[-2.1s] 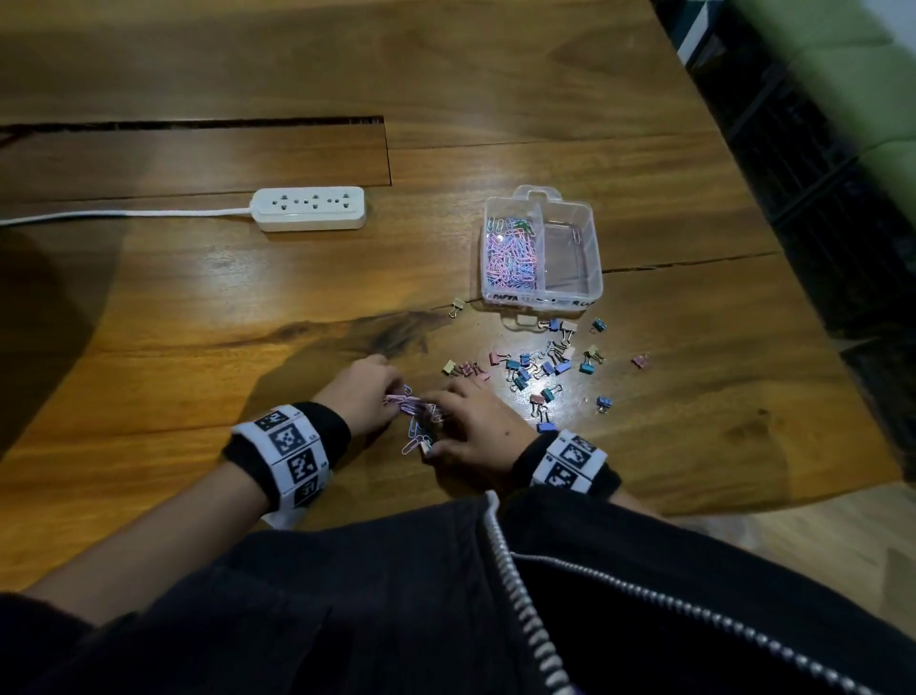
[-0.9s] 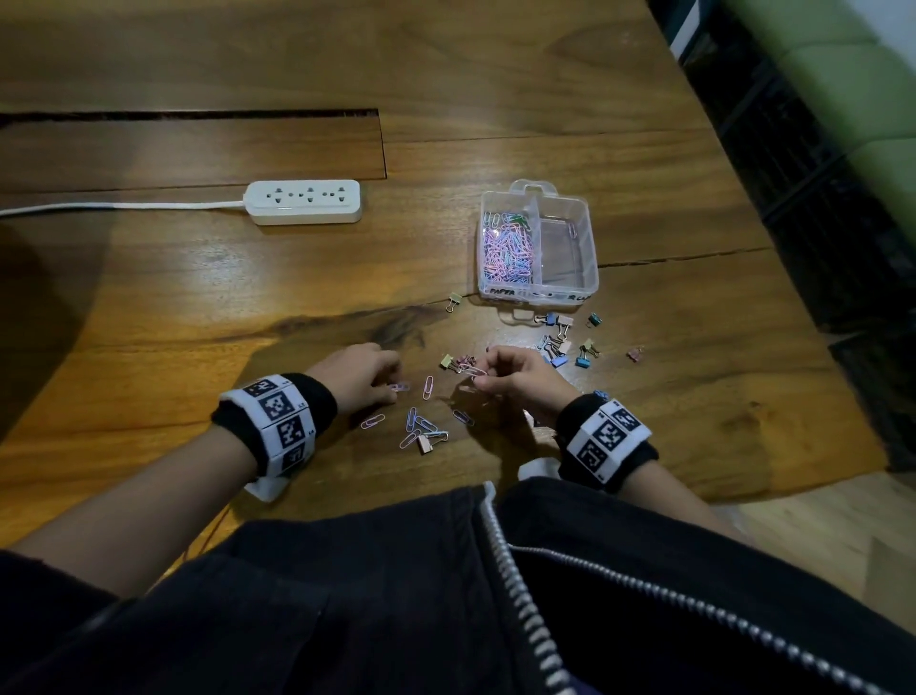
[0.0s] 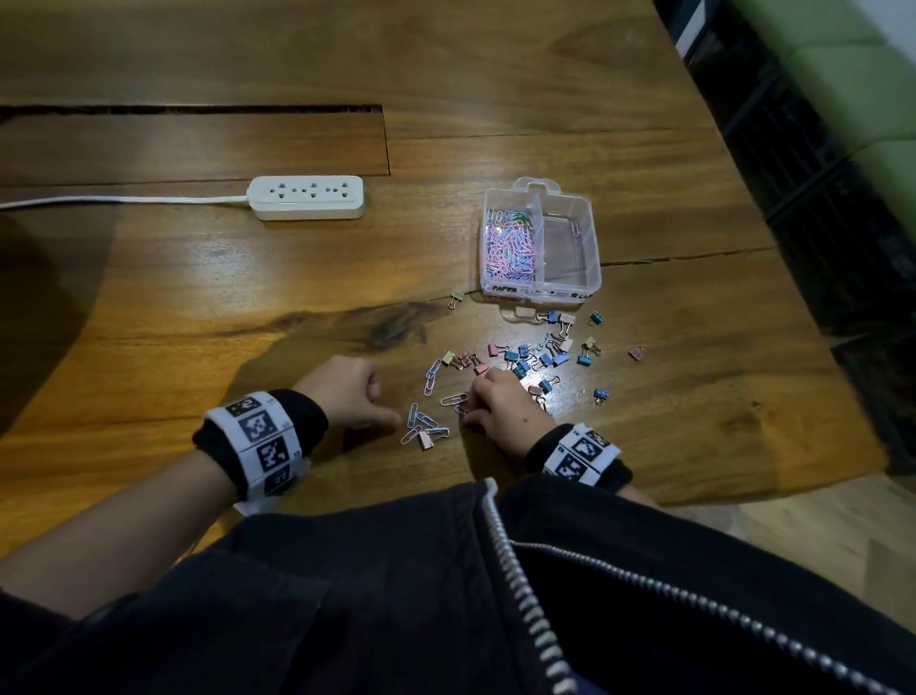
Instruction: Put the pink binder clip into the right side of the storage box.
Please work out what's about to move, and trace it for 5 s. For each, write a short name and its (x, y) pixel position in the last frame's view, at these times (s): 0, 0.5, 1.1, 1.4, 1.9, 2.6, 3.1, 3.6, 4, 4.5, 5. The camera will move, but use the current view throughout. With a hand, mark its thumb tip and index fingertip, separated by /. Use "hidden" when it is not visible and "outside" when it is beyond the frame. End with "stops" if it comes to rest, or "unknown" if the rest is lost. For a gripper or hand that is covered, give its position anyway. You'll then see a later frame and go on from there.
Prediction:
bunch of pastel paper clips: hidden hidden hidden hidden (420, 406) (406, 383) hidden hidden hidden hidden hidden
small bunch of blue paper clips: (422, 421) (422, 421) (422, 421) (428, 422) (435, 424) (437, 420) (441, 419) hidden hidden hidden hidden
left hand: (399, 414)/(373, 396) (396, 387)/(387, 401) (416, 436)/(387, 407) (421, 431)/(403, 411) (425, 409)/(408, 401) (439, 359)/(421, 368) (448, 424)/(435, 405) (441, 415)/(427, 418) (390, 369)/(395, 361) (423, 404)/(408, 399) (425, 393)/(406, 411)
right hand: (461, 414)/(469, 404) (479, 387)/(467, 389) (465, 431)/(469, 421) (479, 418)/(466, 413) (464, 423)/(449, 433) (465, 427)/(469, 421) (480, 378)/(470, 374) (449, 398)/(458, 389) (464, 379)/(453, 370) (425, 380)/(427, 359) (447, 408)/(448, 402)

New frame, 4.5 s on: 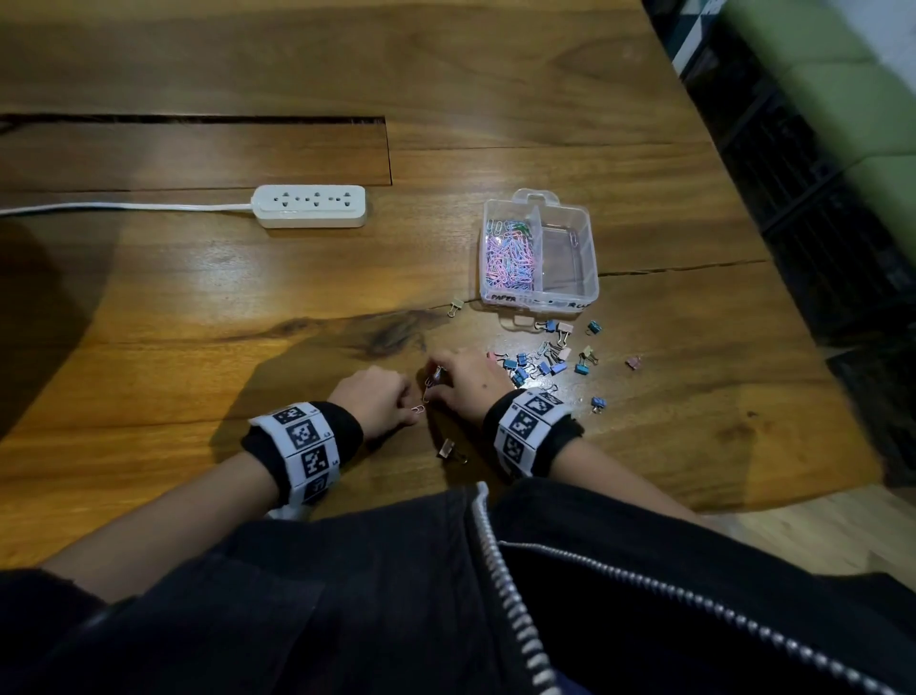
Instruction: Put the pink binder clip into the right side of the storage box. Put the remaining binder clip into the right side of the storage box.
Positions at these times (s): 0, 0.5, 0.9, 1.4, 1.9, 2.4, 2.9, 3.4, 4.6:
left hand: (421, 411)/(407, 406) (423, 400)/(405, 418) (478, 288)/(480, 300) (549, 320)/(537, 340) (545, 352)/(522, 352) (538, 353)/(531, 359) (514, 243)/(517, 243) (520, 225)/(527, 225) (469, 375)/(476, 368)
right hand: (424, 387)/(426, 366) (445, 415)/(447, 409) (558, 305)/(560, 310) (592, 286)/(592, 302) (567, 342)/(548, 349) (582, 347)/(576, 364) (568, 296)/(567, 301) (540, 251)/(527, 234) (536, 367)/(537, 351)

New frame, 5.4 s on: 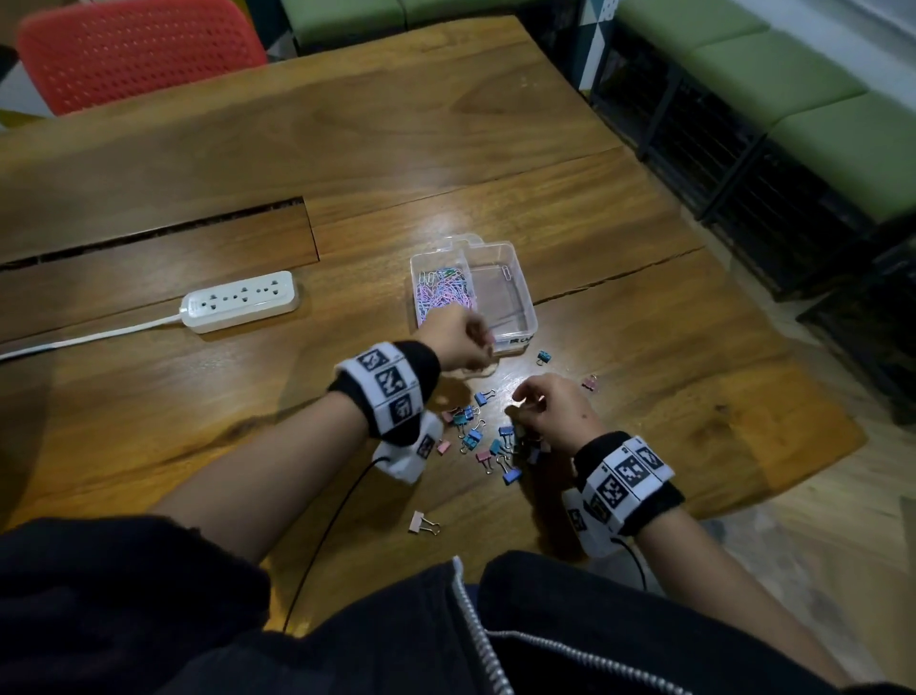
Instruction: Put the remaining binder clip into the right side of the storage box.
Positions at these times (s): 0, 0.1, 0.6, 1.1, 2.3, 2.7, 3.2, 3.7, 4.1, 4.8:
teal binder clip: (544, 357) (544, 357) (544, 357) hidden (544, 377) hidden hidden hidden hidden hidden
bunch of colored binder clips: (484, 437) (484, 437) (484, 437) (484, 437) (484, 437) (484, 437) (484, 437) (484, 437) (484, 437) (510, 456)
left hand: (483, 363)/(489, 353) (497, 325)/(505, 317) (493, 374)/(514, 356) (465, 428)/(476, 413) (498, 308)/(512, 304) (460, 433)/(480, 393) (452, 460)/(465, 436) (447, 453)/(452, 437) (490, 340)/(495, 325) (413, 558)/(449, 453)
right hand: (513, 408)/(512, 396) (531, 413)/(520, 398) (519, 426)/(503, 418) (519, 386)/(514, 383) (537, 384)/(533, 370) (572, 381)/(573, 363) (573, 376)/(572, 364) (538, 359)/(529, 351) (531, 321)/(525, 308) (516, 468)/(521, 415)

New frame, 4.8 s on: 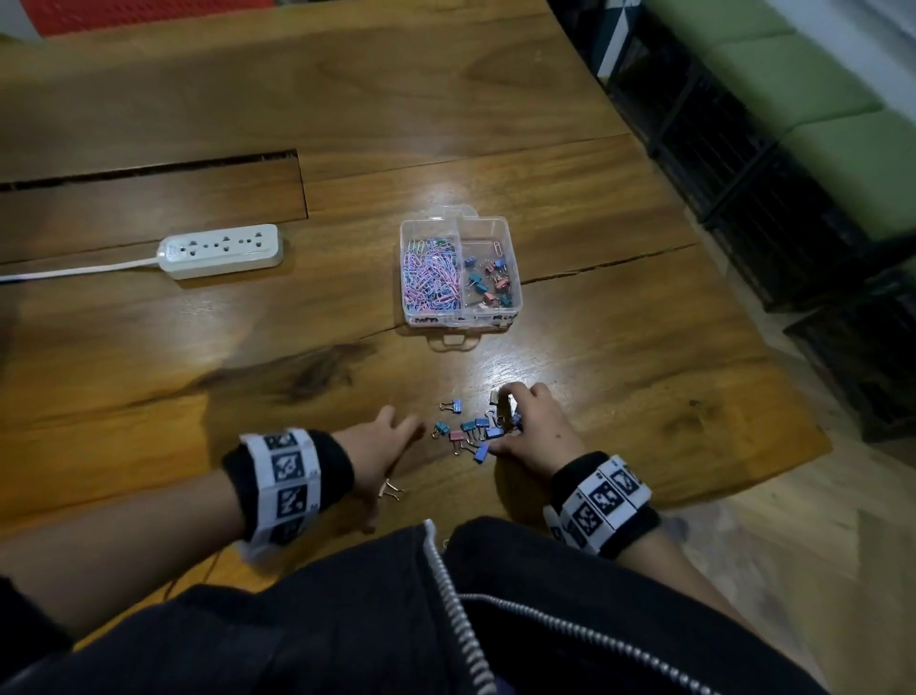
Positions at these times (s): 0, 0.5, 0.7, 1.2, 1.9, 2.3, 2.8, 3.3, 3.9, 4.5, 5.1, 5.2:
clear plastic storage box: (459, 272) (459, 272) (459, 272) (459, 272) (459, 272) (459, 272) (459, 272) (459, 272) (459, 272) (459, 272) (465, 305) (463, 329)
blue binder clip: (481, 451) (481, 451) (481, 451) (481, 451) (481, 451) (481, 451) (481, 451) (474, 458) (506, 437) (512, 274) hidden hidden
bunch of colored binder clips: (478, 427) (480, 425) (480, 424) (474, 426) (478, 425) (479, 427) (468, 432) (466, 434) (475, 441) (446, 436) (476, 311) (495, 328)
left hand: (374, 521)/(422, 423) (455, 426)/(475, 401) (451, 434)/(461, 415) (450, 412)/(458, 407) (454, 407)/(463, 404) (455, 393)/(460, 387) (500, 252)/(504, 248) (462, 443)/(478, 389) (465, 440)/(474, 428) (443, 439)/(450, 432) (480, 331)/(481, 323) (494, 323)/(497, 316)
right hand: (486, 443)/(497, 392) (494, 429)/(492, 398) (499, 423)/(506, 402) (511, 313)/(514, 302) (471, 455)/(470, 398) (484, 447)/(476, 408) (492, 445)/(495, 406) (459, 476)/(484, 412) (499, 444)/(499, 423) (499, 285)/(511, 259) (495, 357)/(492, 350) (500, 379)/(496, 370)

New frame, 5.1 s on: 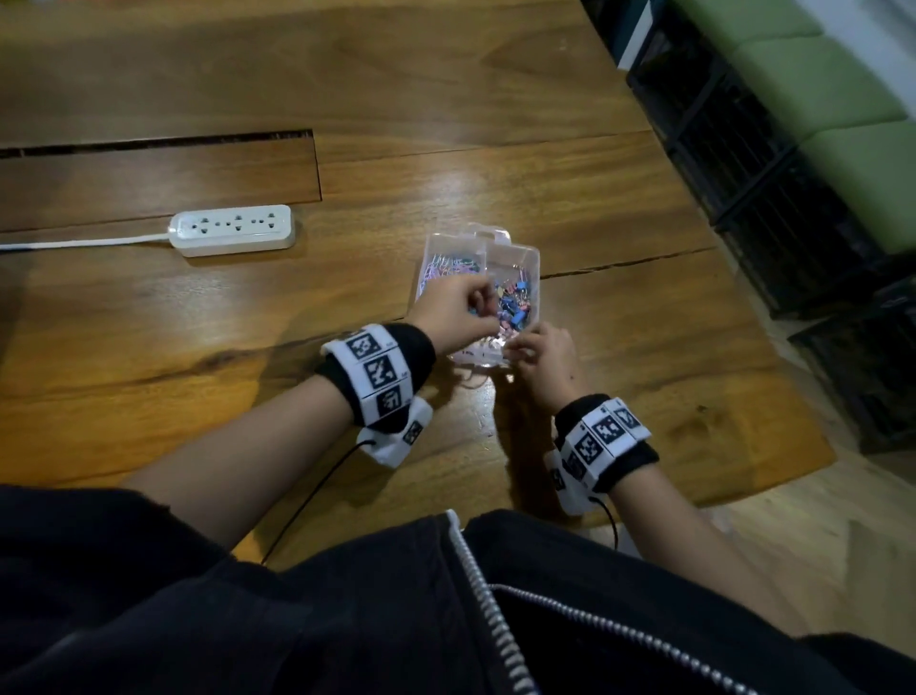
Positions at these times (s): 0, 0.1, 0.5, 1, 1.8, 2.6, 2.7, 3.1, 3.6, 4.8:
clear plastic storage box: (478, 298) (474, 322) (471, 351) (469, 349) (468, 351) (467, 350) (468, 351) (468, 350) (467, 349) (486, 317)
bunch of colored binder clips: (491, 305) (509, 324) (497, 359) (497, 359) (496, 368) (491, 318) (491, 318) (500, 315) (495, 311) (510, 297)
left hand: (494, 326)/(497, 319) (508, 319)/(512, 312) (466, 341)/(473, 331) (411, 373)/(422, 328) (417, 377)/(410, 321) (418, 371)/(414, 336) (416, 370)/(414, 331) (415, 368)/(413, 328) (414, 368)/(411, 327) (429, 351)/(429, 303)
right hand: (506, 352)/(503, 345) (509, 375)/(505, 365) (527, 332)/(522, 324) (502, 307)/(511, 310) (476, 324)/(464, 321) (504, 358)/(492, 362) (495, 348)/(487, 351) (448, 354)/(414, 356) (457, 348)/(433, 354) (465, 351)/(445, 357)

